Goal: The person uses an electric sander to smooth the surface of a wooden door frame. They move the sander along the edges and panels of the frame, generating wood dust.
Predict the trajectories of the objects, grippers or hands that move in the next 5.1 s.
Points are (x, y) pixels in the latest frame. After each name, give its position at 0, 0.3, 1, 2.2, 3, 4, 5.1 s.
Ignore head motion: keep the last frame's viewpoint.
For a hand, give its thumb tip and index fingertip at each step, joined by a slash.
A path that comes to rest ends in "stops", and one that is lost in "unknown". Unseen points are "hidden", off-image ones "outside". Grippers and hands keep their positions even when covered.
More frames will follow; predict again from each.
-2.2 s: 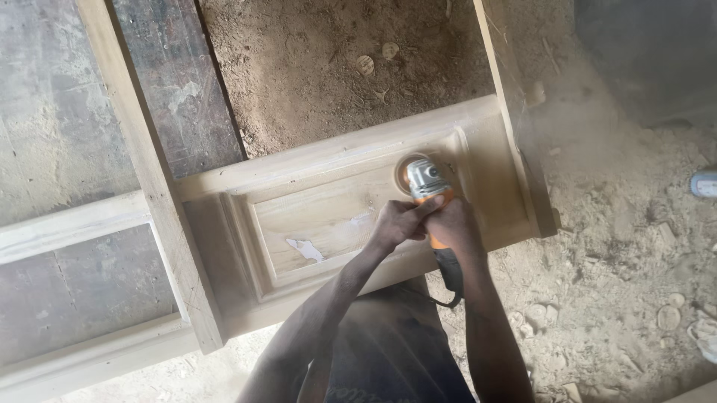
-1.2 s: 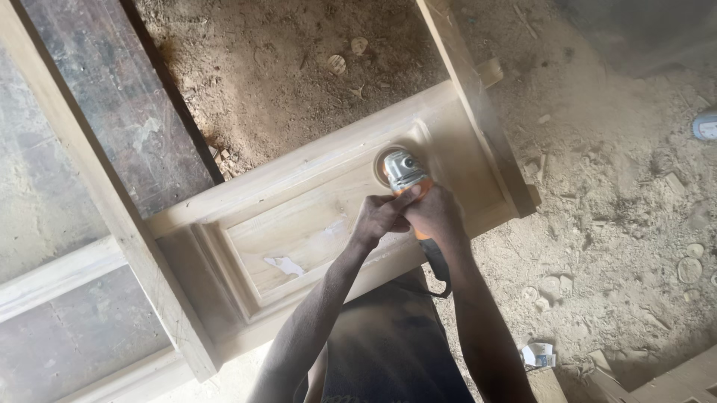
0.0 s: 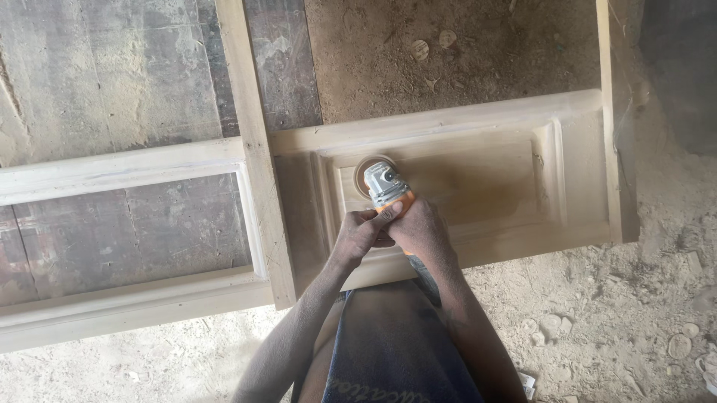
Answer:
orange and silver electric disc sander: (393, 201) (387, 202) (413, 201) (464, 195) (497, 194) (527, 196) (448, 241)
left hand: (396, 207)/(391, 221) (388, 207)/(385, 223) (417, 206)/(411, 223) (471, 200)/(458, 216) (506, 197)/(484, 217) (540, 202)/(510, 224) (453, 247)/(437, 264)
right hand: (383, 219)/(397, 215) (374, 221)/(390, 219) (403, 218)/(417, 214) (454, 210)/(464, 208) (482, 210)/(492, 205) (514, 207)/(519, 210) (437, 252)/(454, 247)

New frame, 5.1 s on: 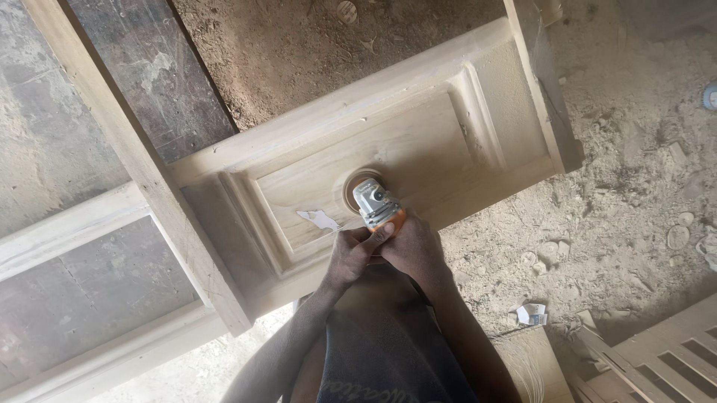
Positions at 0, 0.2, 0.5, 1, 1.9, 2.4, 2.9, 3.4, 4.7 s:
orange and silver electric disc sander: (385, 221) (399, 220) (416, 215) (440, 207) (471, 196) (454, 197) (458, 198) (455, 193) (451, 181)
left hand: (387, 227)/(385, 245) (402, 226)/(398, 243) (419, 221)/(413, 239) (444, 214)/(430, 233) (473, 202)/(457, 221) (460, 203)/(446, 225) (470, 202)/(453, 223) (465, 195)/(451, 213) (460, 184)/(447, 206)
right hand: (374, 235)/(394, 224) (386, 237)/(408, 226) (403, 227)/(420, 220) (428, 218)/(444, 213) (460, 205)/(468, 204) (446, 208)/(457, 196) (449, 215)/(460, 206) (445, 209)/(454, 199) (441, 198)/(453, 192)

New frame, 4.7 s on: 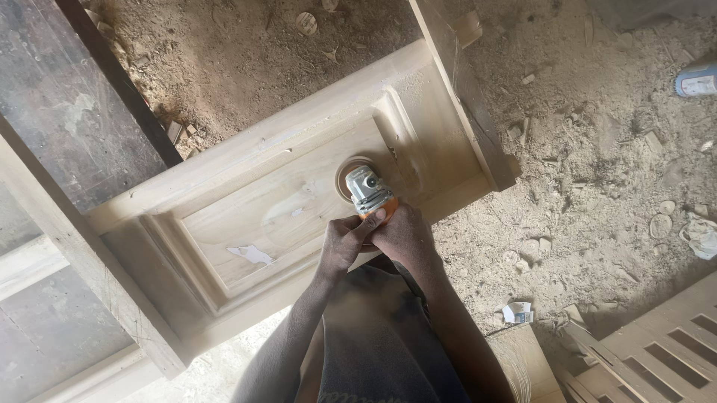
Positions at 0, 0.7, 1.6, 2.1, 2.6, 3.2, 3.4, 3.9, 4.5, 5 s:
orange and silver electric disc sander: (376, 207) (390, 203) (346, 249) (320, 260) (294, 272) (283, 276) (290, 274) (286, 279) (308, 271) (333, 263)
left hand: (379, 212)/(377, 231) (391, 208)/(388, 229) (341, 260)/(348, 276) (317, 273)/(327, 289) (291, 284)/(306, 299) (271, 292)/(294, 302) (278, 290)/(298, 301) (276, 294)/(297, 301) (300, 287)/(319, 296) (327, 277)/(342, 284)
right hand: (366, 225)/(382, 217) (375, 215)/(387, 207) (332, 265)/(354, 251) (306, 282)/(325, 263) (280, 295)/(307, 272) (282, 296)/(304, 278) (289, 299)/(306, 272) (279, 299)/(303, 273) (298, 291)/(322, 266) (320, 280)/(345, 262)

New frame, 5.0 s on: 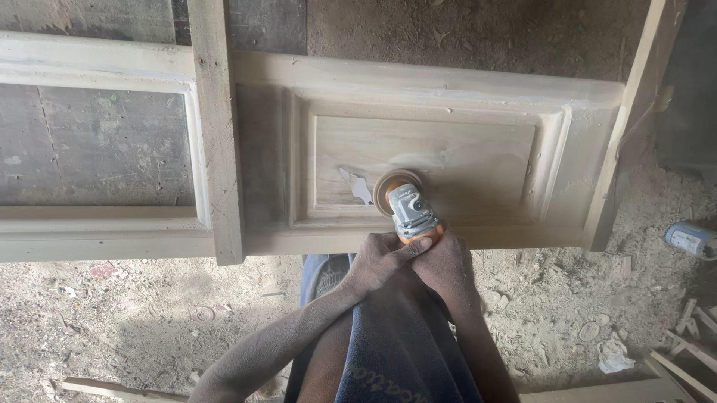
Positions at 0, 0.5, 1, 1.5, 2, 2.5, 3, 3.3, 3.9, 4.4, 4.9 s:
orange and silver electric disc sander: (420, 232) (451, 234) (488, 235) (517, 233) (493, 222) (422, 208) (373, 202) (379, 201) (370, 202) (388, 193) (373, 195)
left hand: (424, 243)/(414, 254) (459, 245)/(440, 260) (498, 249)/(475, 259) (527, 244)/(497, 256) (504, 234)/(480, 249) (429, 219)/(418, 233) (378, 213)/(374, 231) (382, 212)/(377, 228) (372, 210)/(371, 225) (392, 202)/(386, 224) (378, 204)/(374, 227)
right hand: (401, 241)/(423, 236) (434, 246)/(453, 239) (470, 245)/(486, 242) (502, 241)/(511, 236) (476, 235)/(487, 227) (408, 228)/(429, 214) (357, 218)/(383, 209) (361, 224)/(384, 206) (363, 220)/(385, 208) (371, 212)/(394, 204) (358, 214)/(382, 206)

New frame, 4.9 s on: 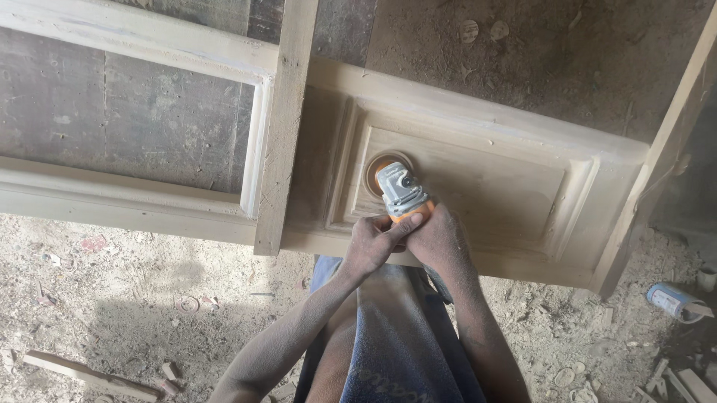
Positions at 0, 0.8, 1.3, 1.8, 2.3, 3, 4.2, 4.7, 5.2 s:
orange and silver electric disc sander: (410, 209) (400, 210) (408, 190) (434, 188) (469, 197) (511, 210) (528, 248) (510, 258) (464, 250)
left hand: (417, 220)/(403, 240) (405, 219)/(398, 234) (413, 201)/(401, 219) (440, 197)/(422, 216) (477, 205)/(454, 224) (525, 219)/(492, 235) (543, 258)/(508, 266) (524, 270)/(490, 278) (474, 263)/(447, 274)
right hand: (395, 225)/(417, 221) (389, 225)/(413, 212) (392, 210)/(411, 203) (417, 209)/(437, 198) (451, 220)/(467, 209) (494, 227)/(505, 220) (509, 261)/(520, 251) (495, 265)/(505, 262) (450, 260)/(466, 254)

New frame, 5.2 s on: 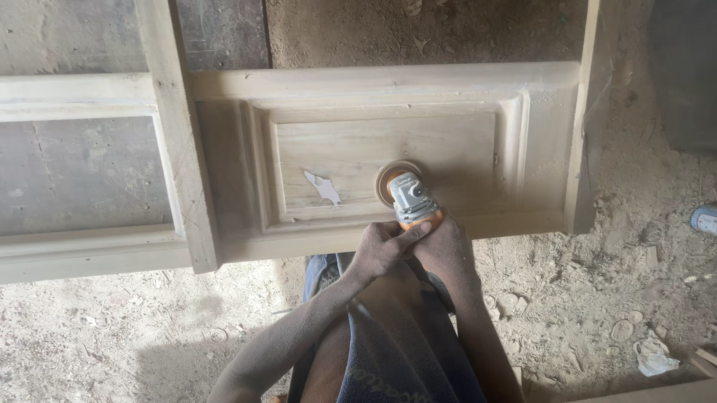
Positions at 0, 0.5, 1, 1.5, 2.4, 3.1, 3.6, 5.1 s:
orange and silver electric disc sander: (420, 218) (333, 218) (386, 217) (438, 217) (452, 213) (463, 210) (384, 209) (461, 195)
left hand: (426, 228)/(413, 247) (331, 225)/(337, 233) (389, 225)/(385, 239) (445, 225)/(431, 238) (461, 221)/(438, 232) (470, 217)/(445, 237) (385, 216)/(377, 234) (467, 199)/(444, 219)
right hand: (404, 231)/(426, 222) (324, 233)/(349, 218) (372, 234)/(397, 219) (424, 232)/(448, 221) (437, 226)/(460, 217) (451, 218)/(462, 213) (363, 218)/(388, 215) (441, 205)/(456, 201)

